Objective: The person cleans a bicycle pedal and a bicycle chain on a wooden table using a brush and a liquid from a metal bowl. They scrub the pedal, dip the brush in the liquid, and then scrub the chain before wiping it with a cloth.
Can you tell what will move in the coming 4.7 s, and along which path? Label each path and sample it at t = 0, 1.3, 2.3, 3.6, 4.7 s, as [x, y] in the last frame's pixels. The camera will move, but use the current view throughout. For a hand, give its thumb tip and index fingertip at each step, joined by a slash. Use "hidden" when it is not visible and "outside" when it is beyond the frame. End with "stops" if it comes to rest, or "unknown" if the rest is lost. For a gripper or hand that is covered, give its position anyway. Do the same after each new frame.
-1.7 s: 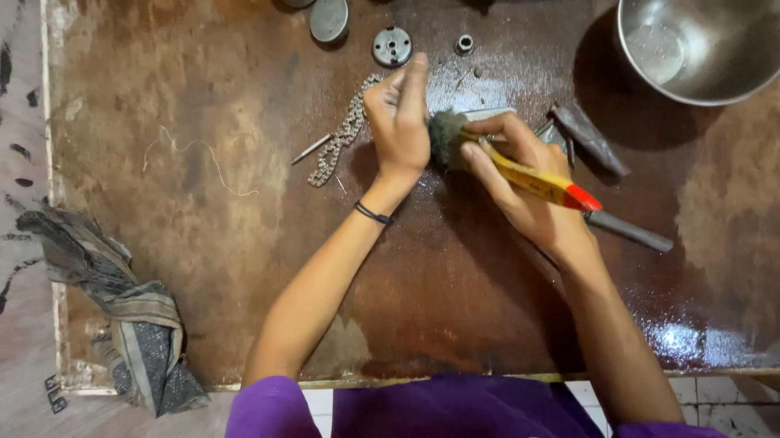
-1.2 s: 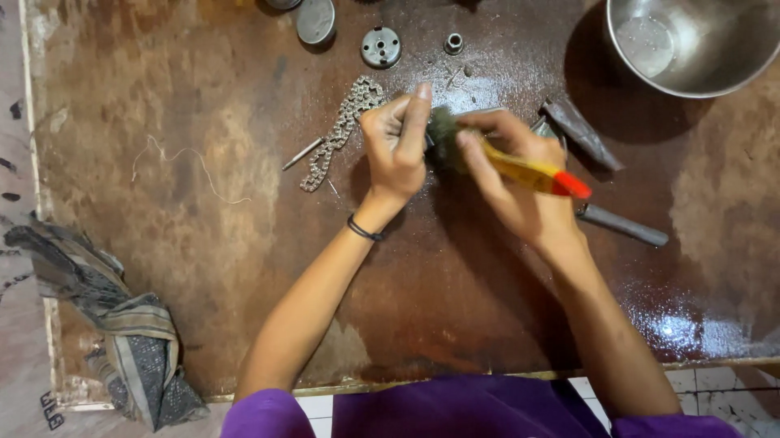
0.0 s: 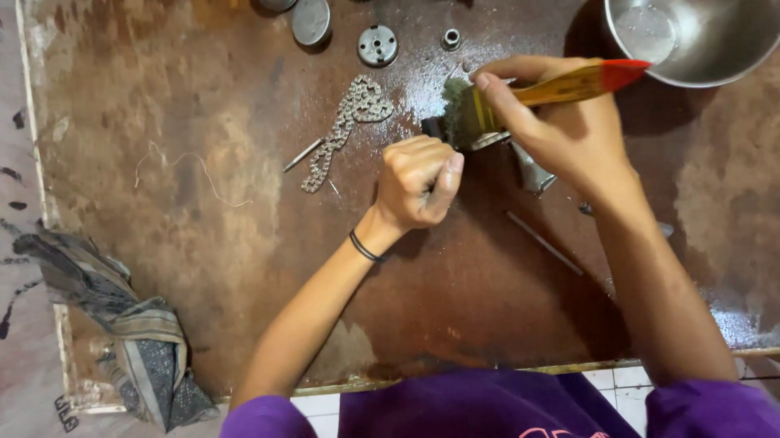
yellow paintbrush with red tip: [540, 94] [582, 98] [553, 115] [509, 93] [523, 166]
silver pedal with black bracket: [463, 136] [459, 152] [439, 171] [446, 172] [440, 159]
left hand: [457, 155]/[438, 180] [458, 207]/[438, 210] [408, 155]/[403, 135] [410, 157]/[406, 137] [408, 152]/[403, 131]
right hand: [481, 83]/[485, 75] [537, 93]/[545, 88] [484, 102]/[485, 95] [460, 108]/[472, 101] [468, 182]/[463, 163]

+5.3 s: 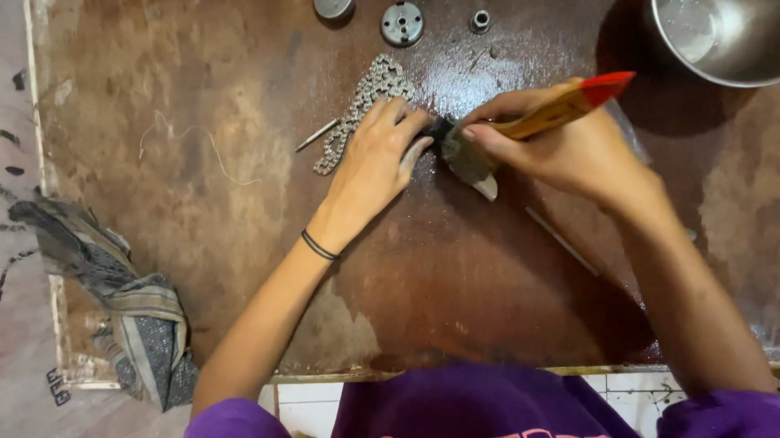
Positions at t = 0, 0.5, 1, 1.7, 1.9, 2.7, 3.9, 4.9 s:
yellow paintbrush with red tip: [536, 122] [537, 120] [522, 94] [522, 90] [540, 113] [553, 123] [574, 112] [601, 165]
left hand: [428, 143]/[426, 124] [423, 146]/[421, 130] [412, 142]/[419, 125] [417, 142]/[420, 124] [417, 141]/[419, 125] [418, 135]/[417, 120] [396, 137]/[412, 125] [423, 160]/[420, 136]
right hand: [469, 136]/[471, 122] [489, 154]/[486, 138] [468, 117]/[477, 103] [467, 109]/[473, 99] [477, 131]/[477, 117] [491, 110]/[487, 95] [493, 116]/[489, 100] [542, 134]/[536, 117]

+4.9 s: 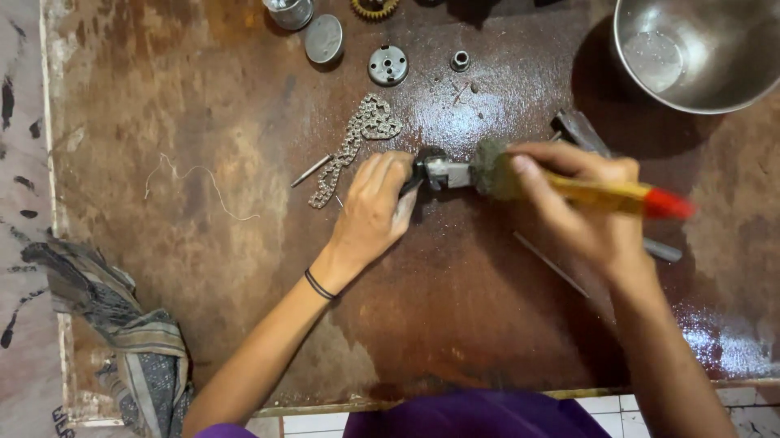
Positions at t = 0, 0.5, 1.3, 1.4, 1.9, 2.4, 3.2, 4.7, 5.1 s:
yellow paintbrush with red tip: [579, 189] [577, 197] [541, 211] [557, 193] [656, 139] [741, 21] [560, 194] [559, 222] [567, 195]
silver pedal with black bracket: [448, 174] [441, 188] [438, 200] [441, 195] [444, 187] [448, 188] [442, 192] [457, 200] [457, 201]
left hand: [413, 188]/[408, 167] [434, 217]/[419, 161] [449, 234]/[407, 174] [451, 234]/[388, 178] [449, 222]/[423, 159] [449, 224]/[439, 166] [452, 226]/[425, 179] [455, 240]/[437, 214] [454, 241]/[436, 214]
right hand: [521, 162]/[515, 145] [521, 166]/[521, 157] [491, 179]/[485, 159] [509, 160]/[504, 142] [624, 83]/[620, 73] [707, 17]/[714, 14] [508, 160]/[502, 146] [508, 196]/[503, 177] [515, 171]/[510, 156]

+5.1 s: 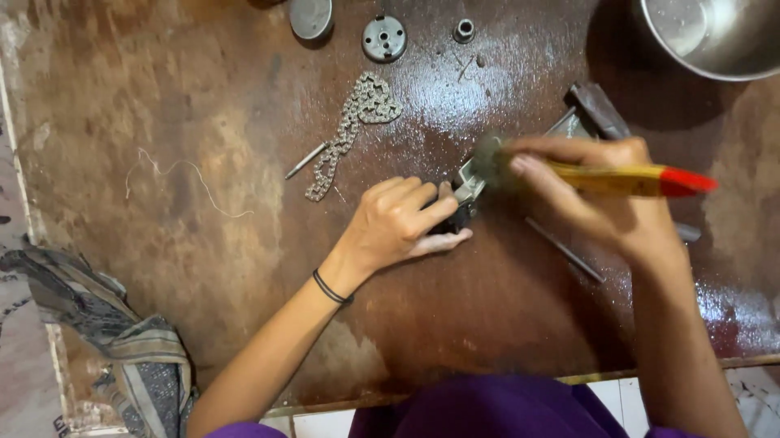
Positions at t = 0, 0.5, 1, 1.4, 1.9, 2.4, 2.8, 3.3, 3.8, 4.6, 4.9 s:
yellow paintbrush with red tip: [587, 178] [583, 164] [548, 129] [530, 107] [511, 77] [515, 81] [494, 124] [494, 133] [499, 96] [498, 77] [506, 113]
right hand: [531, 153]/[524, 136] [525, 138]/[524, 121] [501, 117]/[514, 105] [480, 143]/[487, 130] [469, 136]/[485, 139] [477, 128]/[484, 116] [459, 156]/[468, 143] [455, 139]/[461, 123] [465, 99]/[475, 82] [464, 97]/[466, 80] [464, 156]/[462, 141]

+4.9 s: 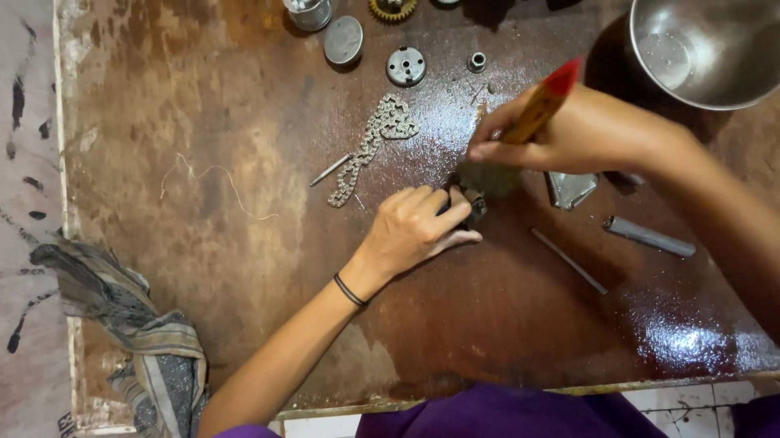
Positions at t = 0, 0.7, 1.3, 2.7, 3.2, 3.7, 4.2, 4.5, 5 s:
yellow paintbrush with red tip: [522, 129] [552, 173] [555, 183] [507, 225] [527, 216] [502, 231] [498, 226] [505, 226] [512, 215]
silver pedal with black bracket: [472, 200] [470, 190] [471, 195] [433, 167] [437, 167] [434, 175] [414, 174] [417, 174] [429, 169]
left hand: [477, 236]/[458, 208] [475, 235]/[460, 209] [476, 235]/[462, 204] [377, 155]/[399, 165] [387, 158]/[401, 174] [382, 162]/[393, 179] [392, 159]/[390, 183] stops
right hand: [482, 165]/[479, 153] [495, 168]/[507, 140] [513, 161]/[505, 135] [469, 200]/[452, 199] [487, 198]/[468, 203] [474, 203]/[458, 207] [479, 191]/[464, 198] [481, 189]/[467, 198] [488, 183]/[475, 191]

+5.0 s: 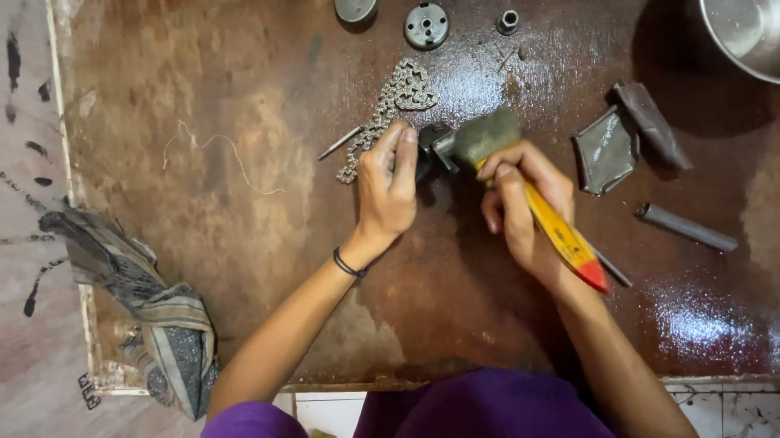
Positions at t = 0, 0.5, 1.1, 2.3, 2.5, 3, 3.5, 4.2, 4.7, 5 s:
yellow paintbrush with red tip: [534, 200] [541, 185] [549, 177] [539, 244] [570, 218] [583, 209] [552, 170] [546, 176] [550, 173] [564, 165]
silver pedal with black bracket: [444, 145] [446, 142] [443, 139] [452, 157] [435, 164] [462, 155] [470, 151] [493, 123] [473, 155] [496, 123]
left hand: [409, 132]/[401, 157] [405, 135]/[400, 157] [403, 135]/[395, 157] [393, 149]/[392, 168] [398, 152]/[395, 174] [433, 154]/[422, 165] [458, 171]/[439, 168] [454, 101]/[463, 150] [444, 118]/[448, 146] [466, 120]/[462, 153]
right hand: [508, 163]/[493, 172] [510, 161]/[497, 175] [522, 158]/[502, 166] [488, 222]/[480, 165] [517, 194]/[500, 140] [538, 177]/[525, 138] [516, 151]/[522, 108] [524, 149]/[544, 109] [519, 141]/[526, 102] [509, 153]/[496, 127]

